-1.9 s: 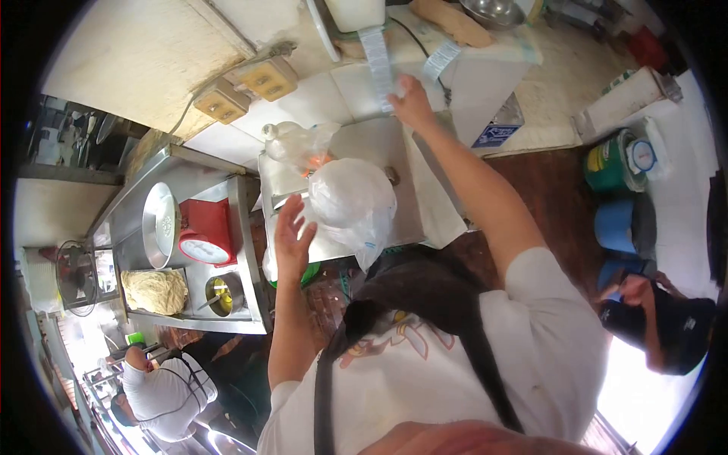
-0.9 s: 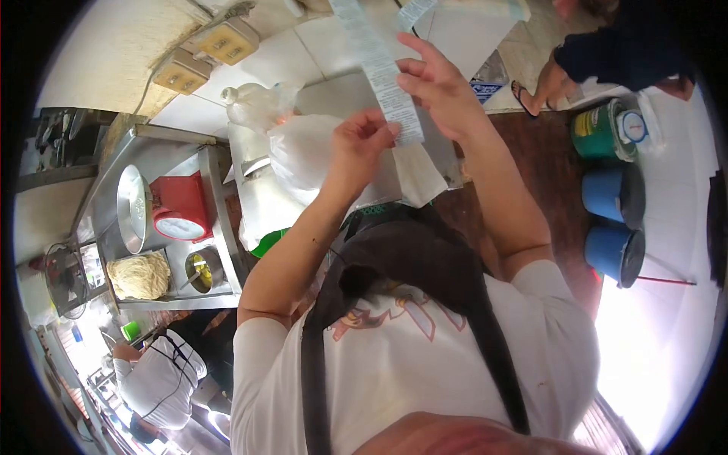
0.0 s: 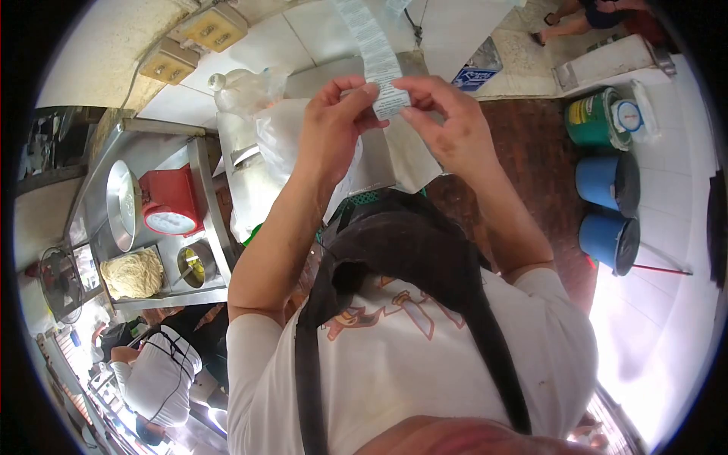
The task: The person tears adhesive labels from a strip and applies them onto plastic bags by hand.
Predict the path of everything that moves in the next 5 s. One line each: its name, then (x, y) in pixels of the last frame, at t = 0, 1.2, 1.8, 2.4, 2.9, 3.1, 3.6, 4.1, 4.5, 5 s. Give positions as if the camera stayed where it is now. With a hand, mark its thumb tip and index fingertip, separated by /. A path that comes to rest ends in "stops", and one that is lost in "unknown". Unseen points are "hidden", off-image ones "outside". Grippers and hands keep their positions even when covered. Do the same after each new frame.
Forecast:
long strip of adhesive labels: (377, 51) (381, 36) (377, 32) (370, 29) (360, 41) (342, 42) stops
clear plastic bag: (284, 139) (284, 139) (284, 139) (284, 139) (284, 139) (284, 139) (307, 135) (312, 136) (303, 132) (301, 132)
small white printed label: (392, 106) (386, 96) (386, 86) (398, 82) (420, 72) (415, 89) (384, 88) (339, 124) (315, 145) (312, 139)
left hand: (368, 85)/(369, 80) (376, 79)/(368, 58) (369, 67)/(358, 49) (387, 65)/(375, 46) (395, 82)/(377, 65) (334, 155)/(308, 102) (281, 127)/(263, 127) (258, 113)/(267, 130) stops
right hand: (404, 113)/(397, 83) (401, 98)/(410, 89) (399, 85)/(403, 67) (410, 85)/(413, 76) (439, 91)/(445, 77) (439, 91)/(429, 83) (408, 88)/(397, 84) (357, 172)/(351, 167) (318, 138)/(316, 140) (310, 130)/(322, 117)

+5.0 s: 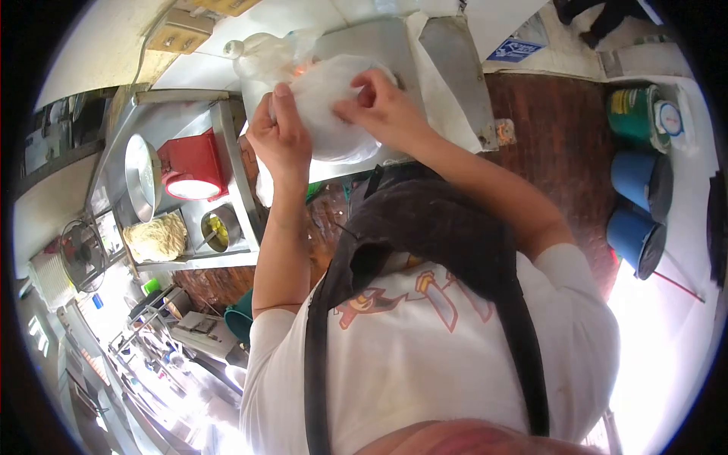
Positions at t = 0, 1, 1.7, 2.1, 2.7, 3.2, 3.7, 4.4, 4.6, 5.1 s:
clear plastic bag: (332, 108) (300, 119) (303, 118) (303, 119) (292, 102) (133, 122) (201, 53) (303, 51) (273, 50) (281, 46)
small white printed label: (345, 110) (301, 125) (303, 127) (303, 127) (287, 109) (152, 153) (251, 74) (283, 57) (250, 62) (253, 55)
left hand: (278, 85)/(291, 108) (224, 124)/(248, 130) (228, 123)/(247, 130) (225, 124)/(247, 128) (209, 107)/(209, 100) (30, 250)/(33, 214) (172, 94)/(192, 67) (277, 79)/(272, 78) (251, 77)/(231, 59) (303, 91)/(294, 77)
right hand: (343, 101)/(356, 86) (345, 101)/(349, 87) (347, 104)/(350, 89) (346, 105)/(352, 87) (385, 77)/(383, 70) (260, 45)/(245, 61) (223, 8)/(218, 5) (352, 51)/(350, 44) (306, 36)/outside (347, 41)/(351, 22)

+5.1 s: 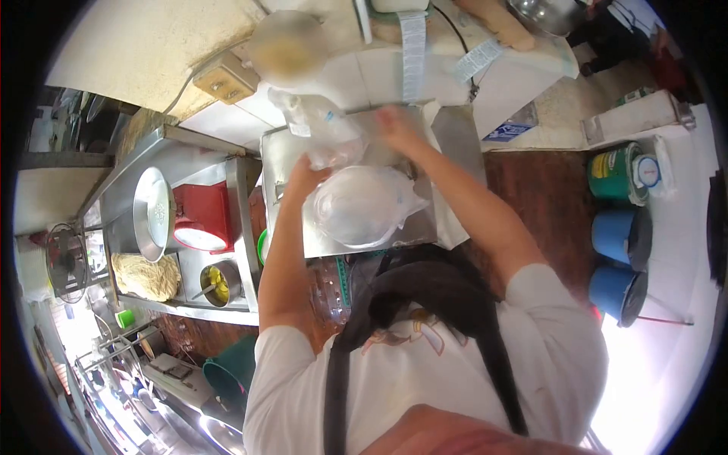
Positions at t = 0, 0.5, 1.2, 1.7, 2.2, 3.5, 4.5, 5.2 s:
long strip of adhesive labels: (413, 57) (431, 73) (445, 108) (429, 112) (434, 119) (406, 56) stops
small white printed label: hidden hidden (460, 163) (460, 170) (460, 173) (467, 165) (376, 192) (343, 186)
left hand: (330, 170)/(322, 153) (452, 205)/(440, 162) (459, 174)/(458, 164) (456, 182)/(455, 174) (455, 182)/(454, 176) (358, 203)/(340, 179) (331, 208)/(331, 189) (318, 213)/(322, 195)
right hand: (375, 127)/(380, 109) (427, 118)/(431, 111) (470, 180)/(471, 167) (469, 181)/(471, 168) (468, 179)/(472, 170) (484, 163)/(477, 161) (384, 214)/(384, 204) (366, 217)/(360, 185)

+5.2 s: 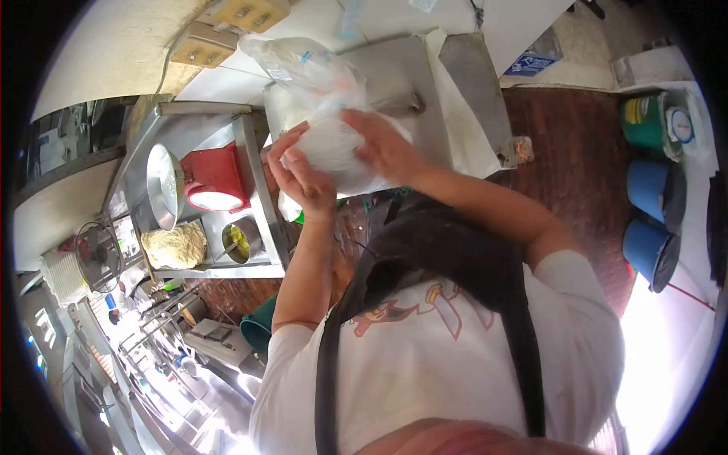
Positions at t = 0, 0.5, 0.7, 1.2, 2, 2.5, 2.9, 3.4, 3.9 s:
long strip of adhesive labels: (350, 17) (350, 17) (350, 17) (350, 17) (350, 17) (350, 17) (350, 17) outside outside
clear plastic bag: (338, 146) (308, 126) (264, 123) (267, 53) (321, 76) (306, 82) (311, 79) (300, 70) (300, 70)
small white printed label: (318, 120) (283, 120) (234, 132) (297, 83) hidden hidden (317, 77) (311, 74) (302, 69)
left hand: (290, 151)/(297, 132) (157, 162)/(200, 105) (86, 235)/(98, 149) (170, 94)/(197, 52) (307, 81)/(308, 73) (320, 99)/(305, 81) (317, 112)/(309, 100) (404, 112)/(376, 62) (437, 94)/(434, 85)
right hand: (354, 151)/(345, 118) (411, 95)/(400, 98) (374, 88)/(371, 95) outside (361, 66)/(360, 64) (329, 71)/(317, 44) (387, 47)/(388, 29) (415, 39)/(416, 35) (461, 84)/(459, 60)

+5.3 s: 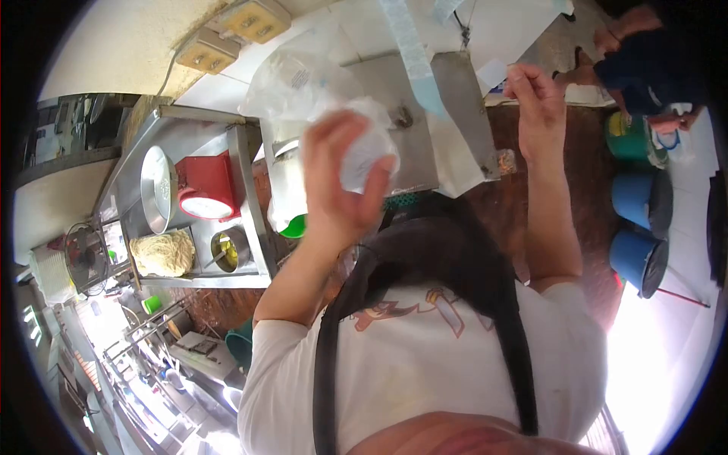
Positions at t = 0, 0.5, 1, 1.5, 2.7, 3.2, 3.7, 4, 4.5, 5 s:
clear plastic bag: (366, 146) (346, 147) (339, 144) (333, 144) (276, 104) (277, 84) (280, 96) (306, 95) (314, 94) (309, 84)
small white printed label: (491, 76) (396, 116) (345, 139) (348, 143) (271, 127) hidden hidden hidden hidden hidden
left hand: (388, 160)/(365, 119) (295, 137)/(298, 129) (302, 126)/(292, 128) (308, 128)/(297, 129) (125, 187)/(124, 167) (191, 90)/(213, 64) (275, 104)/(266, 87) (299, 96)/(291, 83) (318, 98)/(310, 85) (331, 108)/(325, 90)
right hand: (510, 72)/(503, 69) (409, 116)/(414, 110) (365, 177)/(357, 162) (344, 177)/(343, 118) (371, 84)/(354, 96) (300, 37)/(284, 24) (307, 47)/(301, 51) (337, 65)/(331, 68) (363, 85)/(363, 83) (324, 102)/(312, 69)

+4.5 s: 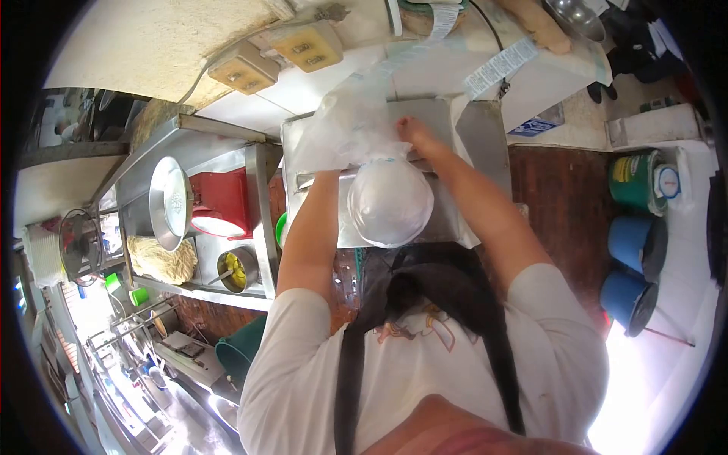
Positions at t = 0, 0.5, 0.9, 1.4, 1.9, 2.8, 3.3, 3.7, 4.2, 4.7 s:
long strip of adhesive labels: (419, 48) (419, 48) (419, 48) (418, 37) (429, 41) (503, 115) (507, 110) (500, 109) (500, 109) (478, 116)
clear plastic bag: (347, 129) (348, 123) (339, 118) (351, 114) stops
small white printed label: hidden hidden (349, 129) (367, 135) stops
small white printed label: hidden hidden hidden hidden hidden (508, 150) (510, 164) (509, 167) (533, 141) (483, 201)
left hand: (354, 136)/(345, 120) (366, 149)/(362, 129) (340, 164)/(329, 150) (310, 170)/(290, 164) (399, 165)/(388, 136) (502, 177)/(497, 161) (499, 183)/(501, 167) (497, 182)/(500, 167) (490, 182)/(491, 165) (400, 199)/(399, 184)
right hand: (398, 127)/(398, 124) (367, 151)/(357, 110) (416, 126)/(417, 105) (391, 72)/(402, 70) (412, 69)/(418, 63) (524, 167)/(547, 121) (515, 181)/(521, 167) (516, 178)/(519, 169) (551, 144)/(545, 139) (497, 204)/(497, 199)

